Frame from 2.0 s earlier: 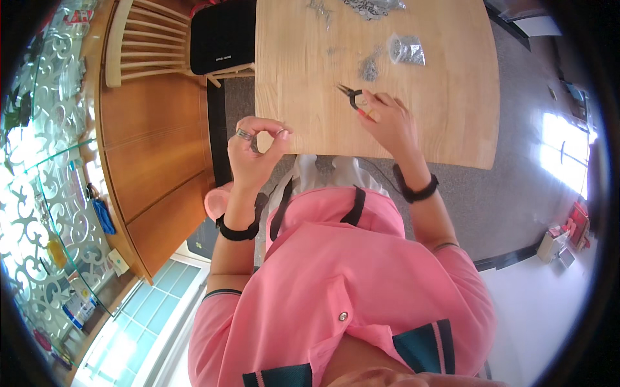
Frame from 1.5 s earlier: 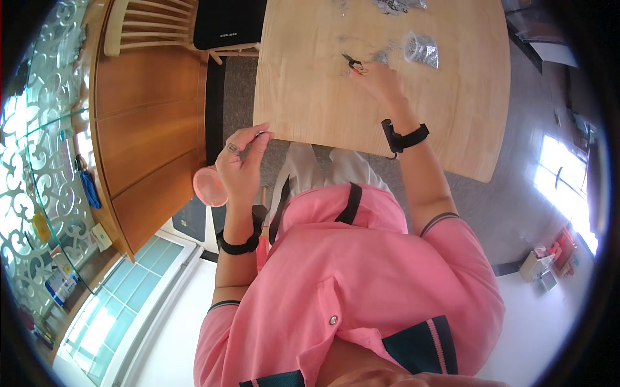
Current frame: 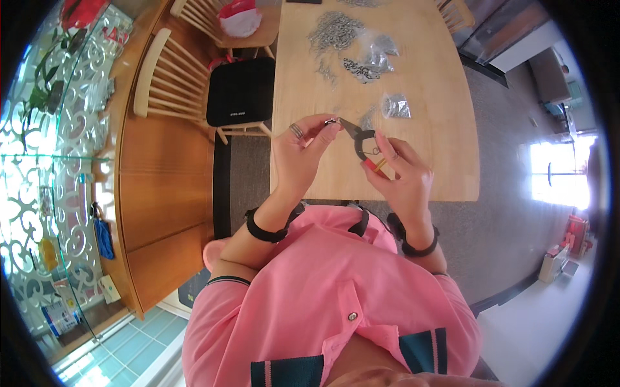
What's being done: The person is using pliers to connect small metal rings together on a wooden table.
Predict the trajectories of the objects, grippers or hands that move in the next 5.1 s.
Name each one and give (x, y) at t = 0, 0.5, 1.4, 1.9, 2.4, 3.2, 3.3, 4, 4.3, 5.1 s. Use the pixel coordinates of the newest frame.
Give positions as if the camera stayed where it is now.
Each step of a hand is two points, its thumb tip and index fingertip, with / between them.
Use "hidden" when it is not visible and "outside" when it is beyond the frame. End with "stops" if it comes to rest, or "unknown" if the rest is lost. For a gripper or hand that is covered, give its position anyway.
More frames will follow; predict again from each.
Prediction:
pliers with red and yellow handles: (361, 138) (365, 130) (370, 139) (378, 147) (406, 196) (371, 143) (368, 140) (334, 136) stops
small oblong metal link: (330, 122) (332, 113) (331, 139) (352, 137) (392, 180) (349, 131) (347, 128) (312, 125) stops
short thin silver chain: hidden hidden hidden hidden (326, 85) (334, 105) (331, 106) (309, 115) (312, 111) (309, 118)
left hand: (332, 127)/(331, 118) (332, 117)/(331, 112) (325, 133)/(336, 138) (331, 123)/(337, 126) (330, 91)/(327, 93) (319, 113)/(324, 99) (316, 113)/(320, 99) (299, 91)/(302, 83) (306, 89)/(307, 82) (301, 89)/(302, 82)
right hand: (370, 165)/(375, 131) (386, 150)/(382, 127) (404, 140)/(381, 132) (390, 161)/(393, 144) (408, 210)/(418, 196) (377, 162)/(384, 139) (376, 160)/(381, 136) (348, 166)/(349, 130) stops

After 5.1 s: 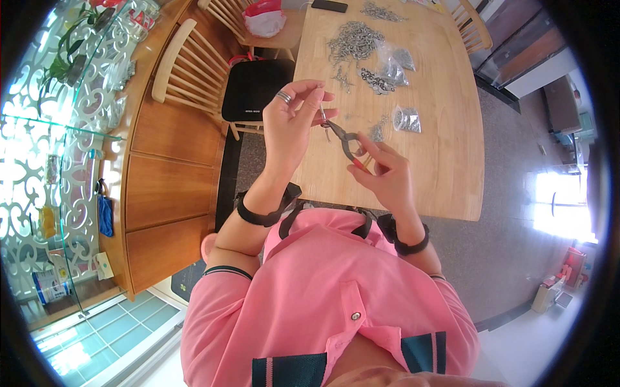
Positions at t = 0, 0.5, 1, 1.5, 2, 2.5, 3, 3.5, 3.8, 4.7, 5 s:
pliers with red and yellow handles: (346, 138) (346, 139) (351, 136) (354, 141) (354, 145) (354, 145) (353, 141) (359, 149) (357, 147) (349, 162) (345, 164)
small oblong metal link: (325, 125) (323, 125) (328, 122) (332, 129) (333, 129) (332, 136) (331, 130) (334, 138) (334, 135) (309, 142) (307, 161)
short thin silver chain: (324, 118) (323, 118) (327, 124) (331, 133) (334, 127) (334, 139) (331, 135) (334, 145) (334, 141) (321, 144) (320, 162)
left hand: (319, 90)/(320, 84) (318, 91)/(320, 85) (315, 112)/(313, 106) (326, 127)/(327, 121) (325, 132)/(323, 128) (332, 146)/(333, 112) (336, 142)/(335, 110) (338, 144)/(332, 129) (343, 142)/(333, 125) (305, 143)/(300, 142) (300, 157)/(296, 163)
right hand: (353, 170)/(358, 134) (353, 170)/(357, 135) (357, 168)/(364, 134) (370, 165)/(370, 139) (372, 167)/(370, 142) (370, 168)/(369, 141) (371, 164)/(370, 139) (374, 178)/(373, 145) (365, 179)/(369, 144) (361, 185)/(361, 155) (354, 184)/(352, 160)

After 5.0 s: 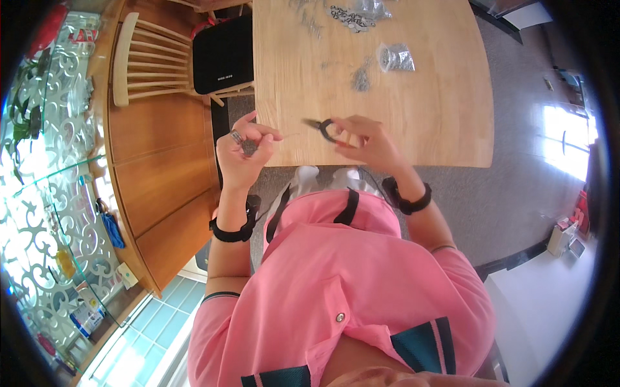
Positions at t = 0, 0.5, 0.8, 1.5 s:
pliers with red and yellow handles: (325, 127) (339, 85) (331, 88) (341, 82)
small oblong metal link: (274, 138) (262, 152) (268, 150) (259, 127)
short thin silver chain: (290, 135) (268, 154) (272, 149) hidden
left hand: (266, 135)/(261, 144) (258, 153)/(255, 156) (266, 153)/(260, 154) (263, 130)/(264, 124)
right hand: (339, 148)/(333, 120) (351, 97)/(349, 80) (337, 99)/(343, 92) (353, 96)/(346, 77)

